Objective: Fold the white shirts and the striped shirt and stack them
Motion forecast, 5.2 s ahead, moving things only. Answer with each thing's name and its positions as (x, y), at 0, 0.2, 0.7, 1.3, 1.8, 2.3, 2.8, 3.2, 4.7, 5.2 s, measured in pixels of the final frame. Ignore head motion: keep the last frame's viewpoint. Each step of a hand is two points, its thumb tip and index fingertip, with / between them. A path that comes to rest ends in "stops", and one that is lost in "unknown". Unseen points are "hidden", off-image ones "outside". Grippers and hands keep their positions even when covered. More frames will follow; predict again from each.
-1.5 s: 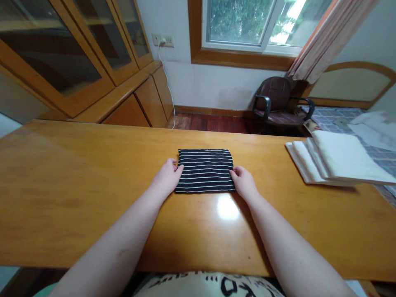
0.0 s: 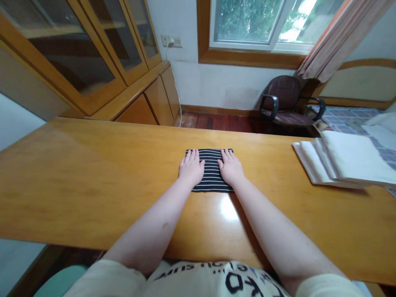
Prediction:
black-and-white striped shirt: (211, 170) (212, 171) (213, 171) (210, 170) (210, 168) (210, 172) (209, 170) (212, 171) hidden (367, 155)
left hand: (203, 160)/(197, 150) (205, 155)/(197, 147) (205, 157)/(202, 148) (199, 158)/(197, 149) (217, 175)/(216, 162) (193, 176)/(190, 161) (198, 158)/(191, 153) (200, 166)/(197, 152) (199, 159)/(201, 154) (198, 158)/(200, 154)
right hand: (218, 160)/(221, 150) (221, 160)/(224, 151) (222, 160)/(223, 150) (213, 174)/(215, 159) (220, 174)/(222, 160) (220, 174)/(227, 160) (220, 174)/(229, 160) (225, 172)/(235, 155) unknown

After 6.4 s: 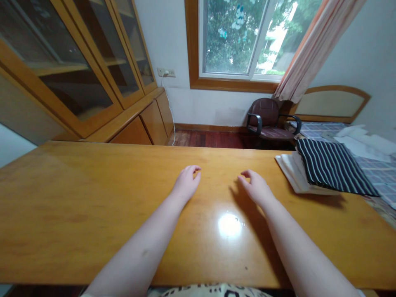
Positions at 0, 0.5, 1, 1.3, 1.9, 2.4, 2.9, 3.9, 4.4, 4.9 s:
black-and-white striped shirt: (334, 167) (334, 167) (334, 167) (334, 167) (334, 167) (334, 167) (287, 173) (228, 205) (231, 196) (225, 174)
left hand: (198, 174)/(200, 170) (210, 181)/(197, 165) (210, 181)/(198, 166) unknown
right hand: (239, 177)/(241, 175) (217, 181)/(231, 165) (217, 181)/(228, 167) (217, 181)/(228, 167) (217, 181)/(227, 169) (300, 173)/(319, 165) (298, 165)/(280, 162) (250, 181)/(245, 181) (255, 182)/(254, 180) unknown

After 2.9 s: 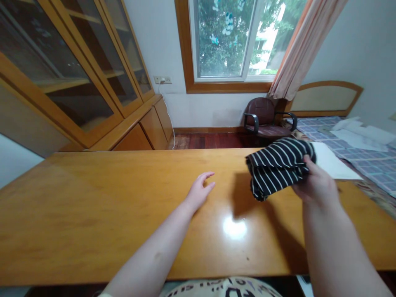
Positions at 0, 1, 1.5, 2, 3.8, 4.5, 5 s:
black-and-white striped shirt: (280, 167) (228, 201) (230, 193) (223, 172) (219, 209) (219, 194) (216, 186)
left hand: (211, 183)/(212, 174) (201, 184)/(206, 184) (209, 190)/(212, 188) (195, 179)/(189, 168) unknown
right hand: (288, 159)/(273, 157) (248, 177)/(243, 178) (252, 178)/(251, 177) unknown

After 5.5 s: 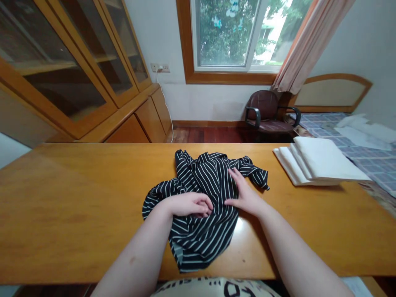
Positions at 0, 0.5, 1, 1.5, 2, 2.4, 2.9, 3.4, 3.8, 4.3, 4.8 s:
black-and-white striped shirt: (203, 196) (203, 206) (183, 193) (187, 192) (194, 197) (199, 194) (206, 197) (218, 199) (216, 207) (211, 206) (210, 201)
left hand: (210, 200)/(210, 201) (192, 175)/(191, 172) (133, 164)/(135, 164) (214, 204)/(221, 196) (187, 185)/(181, 172) (175, 170)/(177, 167) (168, 171)/(169, 167) (203, 187)/(212, 181) (197, 177)/(202, 171) (212, 199)/(216, 197) (205, 190)/(205, 179)
right hand: (227, 199)/(228, 176) (231, 189)/(230, 188) (262, 169)/(262, 171) (220, 203)/(218, 182) (242, 176)/(240, 177) (264, 171)/(260, 175) (261, 179)/(264, 167) (245, 175)/(238, 175) (239, 179)/(234, 178) (228, 192)/(223, 186) (242, 180)/(233, 181)

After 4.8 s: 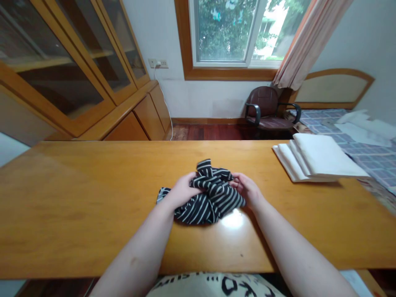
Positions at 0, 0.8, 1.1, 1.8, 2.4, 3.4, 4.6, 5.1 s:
black-and-white striped shirt: (207, 198) (82, 165) (75, 172) stops
white shirt: (325, 155) (325, 155) (328, 147) (335, 125) (212, 178) (209, 175) (202, 187) (200, 187)
left hand: (203, 187)/(204, 176) (108, 169)/(85, 168) (132, 175)/(109, 168) (190, 195)/(188, 178) (206, 197)/(206, 184) (206, 193)/(211, 183) unknown
right hand: (240, 177)/(232, 178) (250, 171)/(248, 172) unknown

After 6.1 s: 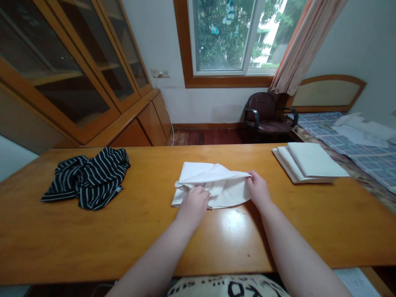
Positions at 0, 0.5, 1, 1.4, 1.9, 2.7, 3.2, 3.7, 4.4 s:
white shirt: (212, 185) (212, 178) (217, 177) (208, 169) (218, 189) (217, 175) (221, 172) (216, 178) (203, 192)
left hand: (206, 196)/(208, 197) (135, 164)/(138, 162) (201, 192)/(202, 179) (183, 167)/(185, 168) (198, 196)/(204, 186) (148, 171)/(152, 169) (175, 177)/(181, 173) unknown
right hand: (248, 177)/(243, 177) (269, 172)/(265, 170) (222, 196)/(222, 182) (253, 178)/(248, 174) (236, 191)/(232, 182) (258, 171)/(257, 172) (233, 188)/(237, 173) (242, 179)/(240, 177) (259, 194)/(245, 199)

